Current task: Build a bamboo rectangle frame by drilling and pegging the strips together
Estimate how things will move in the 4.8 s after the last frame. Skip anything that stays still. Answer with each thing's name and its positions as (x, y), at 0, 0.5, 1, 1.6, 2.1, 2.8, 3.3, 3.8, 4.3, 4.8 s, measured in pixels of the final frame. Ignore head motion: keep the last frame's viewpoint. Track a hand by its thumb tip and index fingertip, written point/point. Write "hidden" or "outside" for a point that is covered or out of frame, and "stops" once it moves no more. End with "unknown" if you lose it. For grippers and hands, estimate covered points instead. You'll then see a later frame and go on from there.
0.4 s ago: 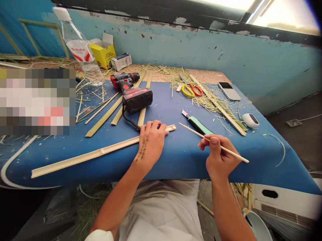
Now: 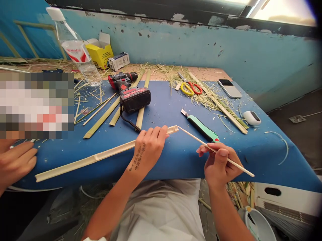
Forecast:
thin pointed bamboo stick: (216, 151) (211, 162) (209, 166) (202, 163) (196, 166) (205, 132) (143, 93) (150, 65) (131, 15) (130, 30)
long split bamboo strip: (107, 153) (107, 157) (106, 158) (104, 160) (102, 167) (107, 148) (46, 137) (69, 133) (106, 112) (102, 113)
flat split bamboo strip: (141, 112) (141, 112) (141, 112) (141, 112) (141, 112) (141, 112) (141, 112) (137, 82) (145, 108) (155, 104)
left hand: (167, 136)/(166, 129) (158, 134)/(158, 139) (159, 135)/(158, 139) (160, 136)/(158, 141) (161, 138)/(159, 142) (130, 142)/(136, 138) (88, 133)/(99, 121) (102, 129)/(110, 118) (139, 100)/(126, 85) (129, 100)/(125, 89)
right hand: (222, 150)/(210, 147) (211, 160)/(205, 156) (205, 162)/(200, 158) (191, 159)/(188, 155) (189, 161)/(187, 157) (189, 131)/(186, 131) (146, 125)/(139, 127) (143, 127)/(148, 122) (143, 119)/(154, 123) (166, 127)/(174, 134)

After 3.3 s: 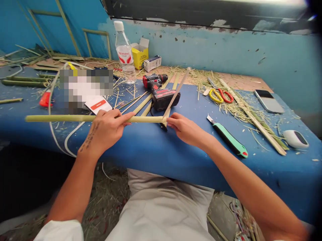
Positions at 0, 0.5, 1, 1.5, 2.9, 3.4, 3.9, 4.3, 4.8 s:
thin pointed bamboo stick: (177, 94) (190, 69) (185, 27) (179, 38) (207, 102) (211, 110) (212, 107) (221, 111) (219, 112)
long split bamboo strip: (96, 118) (112, 118) (141, 106) (136, 106) (141, 126) (142, 126) (145, 126) (152, 127) (149, 128)
flat split bamboo strip: (176, 82) (171, 83) (172, 108) (183, 105) (193, 111) (194, 111) (197, 113) (195, 110) (192, 109)
left hand: (127, 121)/(135, 113) (138, 120)/(144, 111) (171, 99)/(163, 85) (161, 98)/(159, 89) (167, 128)/(173, 121) (171, 131)/(173, 125) (170, 130)/(174, 125) (176, 133)/(181, 129) (173, 134)/(178, 130)
right hand: (172, 123)/(164, 124) (168, 124)/(172, 121) (169, 117)/(178, 123) (191, 128)/(197, 136) (203, 144)/(203, 142) (208, 148)/(209, 146) (213, 151)/(209, 148) (205, 147)/(202, 145) (202, 144)/(201, 146)

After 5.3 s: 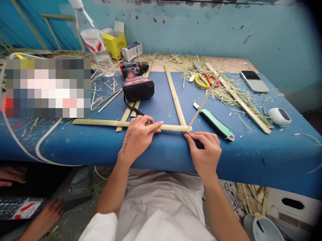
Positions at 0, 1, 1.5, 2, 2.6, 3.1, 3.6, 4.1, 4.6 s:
thin pointed bamboo stick: (205, 100) (204, 103) (200, 105) (200, 99) (205, 107) (203, 110) (199, 106) (190, 82) (192, 100)
long split bamboo strip: (130, 125) (132, 126) (132, 126) (132, 125) (123, 126) (113, 135) (119, 134) (116, 133) (112, 133)
left hand: (159, 129)/(164, 123) (158, 128)/(162, 124) (156, 129)/(162, 123) (156, 128)/(162, 123) (155, 129)/(162, 125) (156, 133)/(163, 127) (175, 135)/(175, 129) (171, 133)/(173, 128) (170, 134)/(176, 128)
right hand: (188, 135)/(188, 136) (187, 136)/(189, 136) (187, 136)/(189, 136) (195, 126)/(194, 121) (193, 111)/(190, 117) (189, 115)/(188, 122) (190, 113)/(187, 120) (187, 138)/(187, 116) (185, 134)/(177, 121)

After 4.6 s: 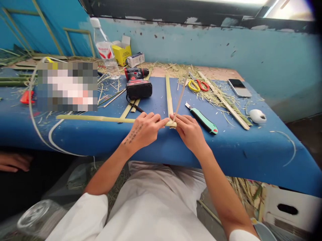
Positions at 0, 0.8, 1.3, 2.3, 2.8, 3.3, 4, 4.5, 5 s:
thin pointed bamboo stick: (181, 97) (181, 120) (181, 123) (182, 120) stops
long split bamboo strip: (116, 120) (121, 128) (121, 129) (118, 127) (118, 126) (116, 127) (114, 127) (113, 126) (110, 127)
flat split bamboo strip: (169, 97) (168, 108) (168, 105) stops
red and yellow scissors: (196, 82) (196, 82) (196, 82) (196, 82) (202, 81) (208, 79) (208, 71) (228, 44) (227, 58)
left hand: (162, 124)/(168, 120) (158, 140)/(168, 134) (166, 141)/(167, 136) (165, 141)/(165, 135) stops
right hand: (175, 125)/(170, 115) (174, 131)/(173, 131) (174, 133)/(172, 136) (199, 103)/(200, 96) unknown

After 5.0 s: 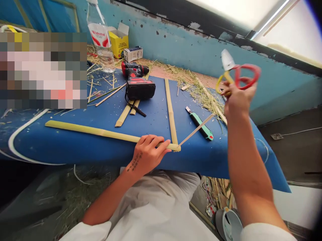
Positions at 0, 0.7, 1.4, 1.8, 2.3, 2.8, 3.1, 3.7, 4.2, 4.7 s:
long split bamboo strip: (112, 135) (117, 146) stops
red and yellow scissors: (233, 70) (265, 100) (315, 112) outside (273, 119) (251, 123) (249, 124) (282, 114) (250, 121) (263, 120)
left hand: (170, 148)/(170, 142) (193, 141)/(197, 126) (215, 127)/(198, 138) (216, 127)/(198, 139) (216, 127)/(197, 139) (216, 128)/(197, 140) (216, 128)/(197, 139) stops
right hand: (225, 80)/(234, 79) (260, 135)/(266, 112) (295, 141)/(307, 111) (286, 152)/(302, 127) (286, 141)/(279, 117) (275, 139)/(264, 115) (274, 141)/(258, 114) (270, 141)/(267, 113) (266, 135)/(286, 94) (270, 139)/(287, 110)

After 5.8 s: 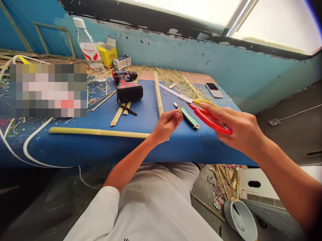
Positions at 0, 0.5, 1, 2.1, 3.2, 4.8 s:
green and black utility knife: (188, 117) (188, 117) (188, 117) (188, 117) (188, 117) (177, 127)
thin pointed bamboo stick: (175, 123) (175, 123) (175, 123) (171, 121) (161, 85) (161, 102)
long split bamboo strip: (108, 133) (108, 133) (108, 133) (108, 133) (111, 128) (105, 120)
red and yellow scissors: (191, 102) (191, 103) (191, 101) hidden (192, 94) (192, 94)
left hand: (183, 113)/(175, 126) (182, 113)/(175, 125) (183, 113)/(175, 126) (177, 116)/(178, 122) (153, 123)/(157, 119) (148, 121)/(156, 120)

